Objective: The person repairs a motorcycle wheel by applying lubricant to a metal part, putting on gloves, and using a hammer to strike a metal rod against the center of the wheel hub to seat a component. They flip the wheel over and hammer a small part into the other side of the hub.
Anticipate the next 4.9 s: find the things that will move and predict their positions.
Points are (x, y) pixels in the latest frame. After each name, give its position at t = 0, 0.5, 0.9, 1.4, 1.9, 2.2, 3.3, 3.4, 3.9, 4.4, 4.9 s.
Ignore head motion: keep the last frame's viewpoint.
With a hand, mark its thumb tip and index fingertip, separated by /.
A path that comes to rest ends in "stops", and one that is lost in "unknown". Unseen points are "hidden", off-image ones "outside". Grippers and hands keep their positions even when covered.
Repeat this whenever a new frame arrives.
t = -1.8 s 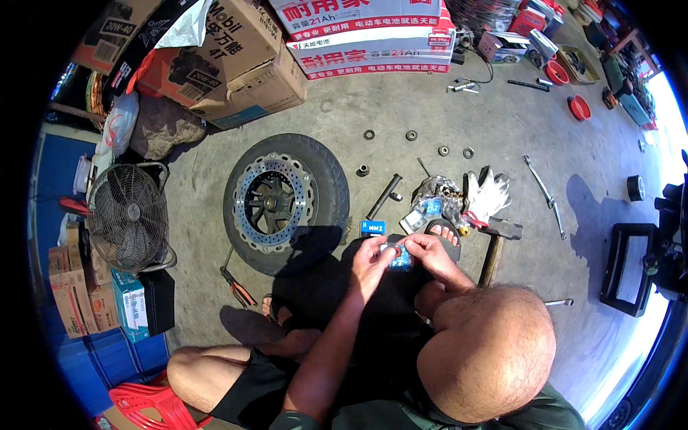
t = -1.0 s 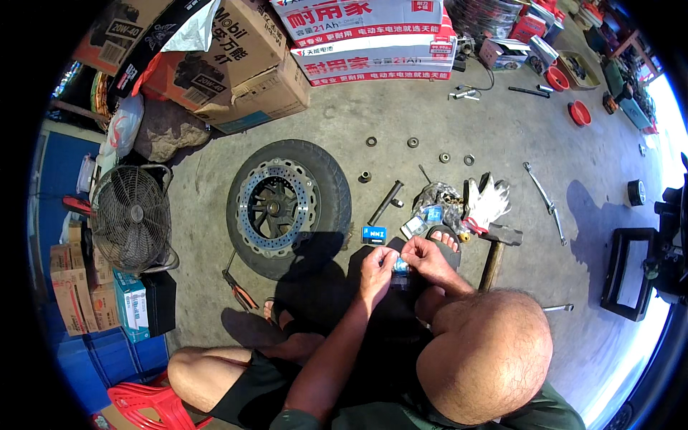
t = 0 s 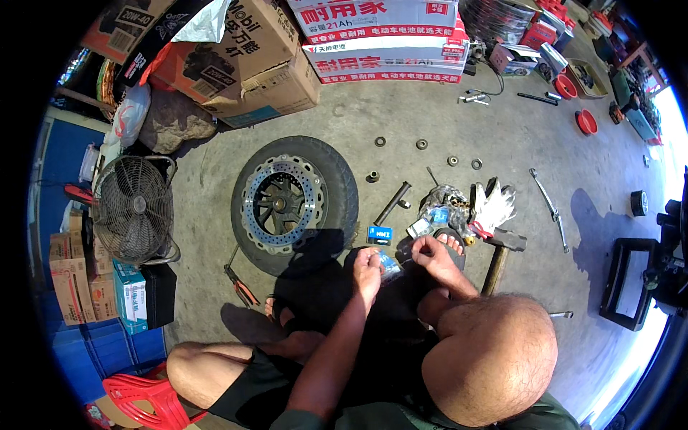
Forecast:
blue plastic bearing wrapper: (388, 266) (401, 275) (397, 261) (397, 271) (383, 277) stops
red-sealed wheel bearing: hidden hidden hidden (403, 264) (415, 236) hidden hidden hidden hidden hidden hidden
left hand: (376, 252)/(380, 250) (402, 280)/(401, 267) (399, 272)/(404, 280) (402, 269)/(401, 278) (383, 277)/(379, 280) (369, 276)/(363, 260) (439, 226)/(435, 214) (433, 225)/(423, 206) (318, 192)/(342, 168) (295, 160)/(347, 129) (307, 163)/(342, 166)
right hand: (412, 255)/(413, 251) (404, 258)/(405, 259) (401, 263)/(405, 265) (401, 262)/(398, 267) (423, 234)/(425, 230) (427, 231)/(431, 224) (433, 212)/(436, 198) (426, 205)/(432, 198) (374, 224)/(382, 213) (332, 270)/(340, 257) (323, 305)/(334, 301)

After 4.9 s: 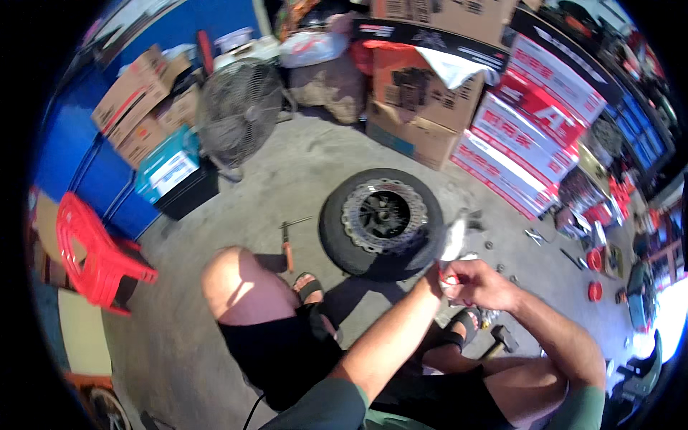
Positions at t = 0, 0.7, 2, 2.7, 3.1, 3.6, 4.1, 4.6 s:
red-sealed wheel bearing: hidden hidden hidden hidden hidden hidden (414, 204) (386, 214)
left hand: (457, 208)/(472, 225) (453, 266)/(452, 283) (477, 323)/(470, 323) (485, 341)/(477, 339) (477, 312)/(471, 312) (461, 278)/(460, 276) (406, 211)/(402, 211) (380, 216)/(378, 211)
right hand: (445, 289)/(452, 291) (489, 279)/(493, 274) (456, 299)/(452, 296) (455, 297)/(443, 289) (497, 279)/(497, 275) (490, 314)/(492, 308) (487, 309)/(490, 302) (484, 325)/(485, 319)

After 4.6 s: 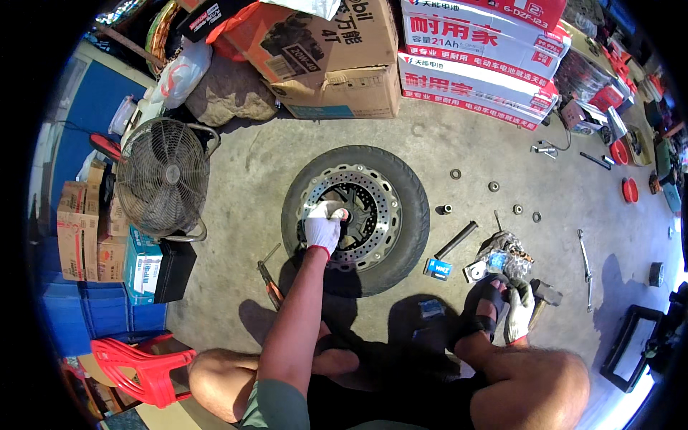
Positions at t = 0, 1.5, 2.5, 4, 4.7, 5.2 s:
wooden-handled sledge hammer: (542, 302) (552, 302) (367, 212) (358, 209) (369, 192) (366, 181)
left hand: (341, 212)/(336, 207) (291, 188)/(285, 179) (323, 223)/(300, 204) (325, 223)/(303, 204) stops
right hand: (512, 288)/(512, 281) (542, 321)/(550, 318) (370, 260)/(378, 250) (361, 258)/(369, 244) (355, 252)/(365, 235) (360, 247)/(372, 231)

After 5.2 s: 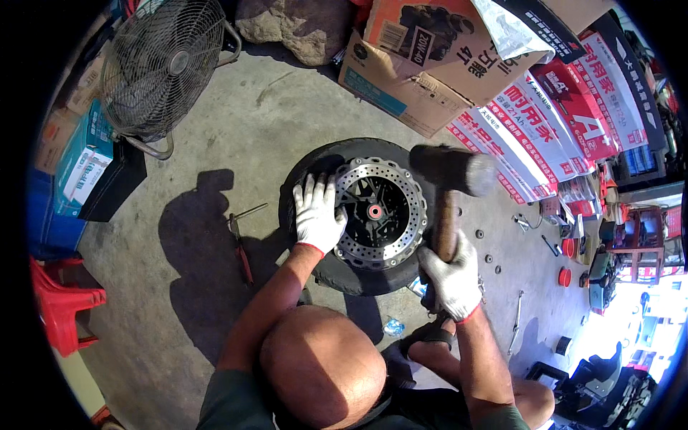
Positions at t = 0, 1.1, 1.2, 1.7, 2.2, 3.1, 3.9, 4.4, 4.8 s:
wooden-handled sledge hammer: (448, 199) (429, 209) (444, 202) (425, 218) (466, 300) (482, 331) (453, 319) (448, 318) (446, 316)
dark metal rod: (448, 264) (448, 264) (448, 264) (448, 264) (448, 264) (462, 260) (379, 192) (386, 202) (386, 203)
left hand: (342, 210)/(331, 178) (341, 206)/(332, 177) (340, 208)/(330, 177) (340, 206)/(332, 176) (335, 193)/(329, 171) (450, 268)/(447, 254) (371, 198)/(381, 187) (382, 204)/(388, 194) (381, 207)/(387, 199)
right hand: (419, 253)/(429, 242) (408, 259)/(415, 249) (414, 254)/(422, 242) (406, 267)/(412, 260) (437, 335)/(440, 329) (459, 352)/(458, 346) (425, 346)/(428, 341) (420, 347)/(424, 344) (417, 347)/(423, 342)

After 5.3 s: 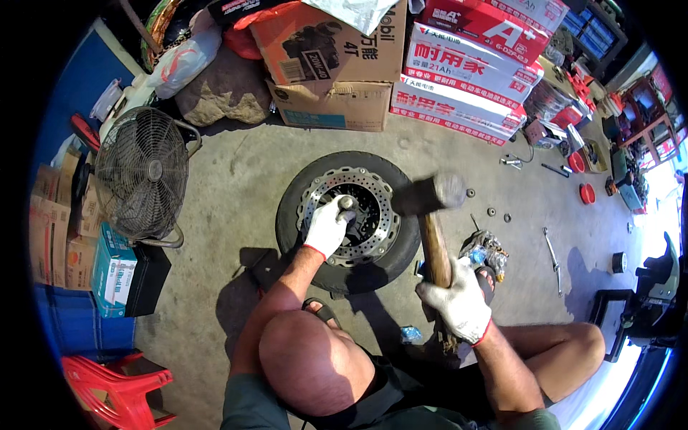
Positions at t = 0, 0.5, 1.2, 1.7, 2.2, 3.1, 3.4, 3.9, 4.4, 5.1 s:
wooden-handled sledge hammer: (432, 225) (364, 208) (412, 223) (387, 149) (378, 202) (409, 221) (388, 152) (377, 201) (411, 217) (406, 221)
dark metal rod: (347, 206) (341, 206) (339, 205) (339, 208) (334, 203) (339, 205) (338, 206) (334, 206) (327, 196) (332, 199)
left hand: (349, 213)/(349, 205) (353, 206)/(350, 201) (343, 213)/(343, 204) (342, 215)/(342, 208) (339, 204)/(343, 198) (346, 213)/(346, 205) (343, 213)/(344, 206) (345, 209)/(344, 205) (335, 205)/(335, 198) (339, 209)/(339, 201)
right hand: (418, 288)/(427, 276) (379, 261)/(384, 244) (405, 285)/(413, 272) (379, 246)/(388, 220) (378, 272)/(385, 252) (403, 282)/(408, 268) (385, 240)/(396, 215) (379, 266)/(387, 250) (402, 276)/(409, 266) (401, 279)/(408, 269)

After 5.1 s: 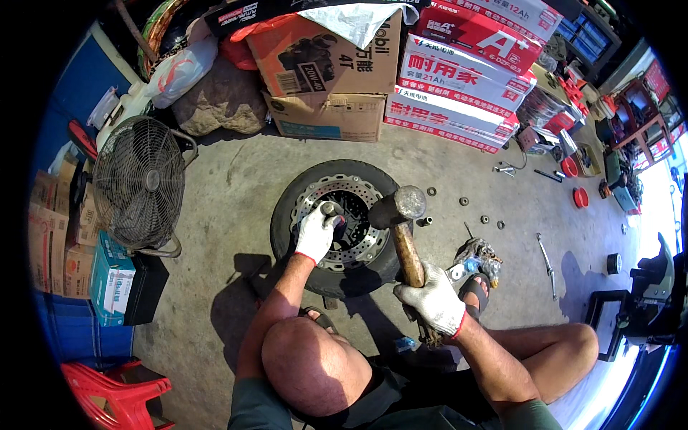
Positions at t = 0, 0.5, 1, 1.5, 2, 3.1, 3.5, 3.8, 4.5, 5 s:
wooden-handled sledge hammer: (402, 233) (360, 136) (391, 214) (410, 226) (411, 228) (413, 223) (412, 229) (410, 231) (417, 92) (388, 212)
dark metal rod: (330, 211) (330, 213) (331, 208) (335, 204) (334, 201) (319, 194) (331, 200) (333, 200) (339, 203) (340, 203)
left hand: (337, 220)/(336, 212) (336, 220)/(334, 212) (337, 214)/(334, 208) (341, 210)/(339, 203) (343, 210)/(342, 203) (330, 201)/(331, 196) (337, 207)/(338, 201) (338, 208)/(338, 201) (344, 210)/(339, 202) (343, 209)/(341, 204)
right hand: (398, 289)/(405, 279) (361, 232)/(371, 200) (389, 276)/(396, 265) (403, 279)/(409, 273) (405, 280)/(410, 274) (404, 280)/(411, 269) (403, 282)/(410, 275) (403, 284)/(409, 276) (399, 193)/(408, 174) (382, 276)/(388, 265)

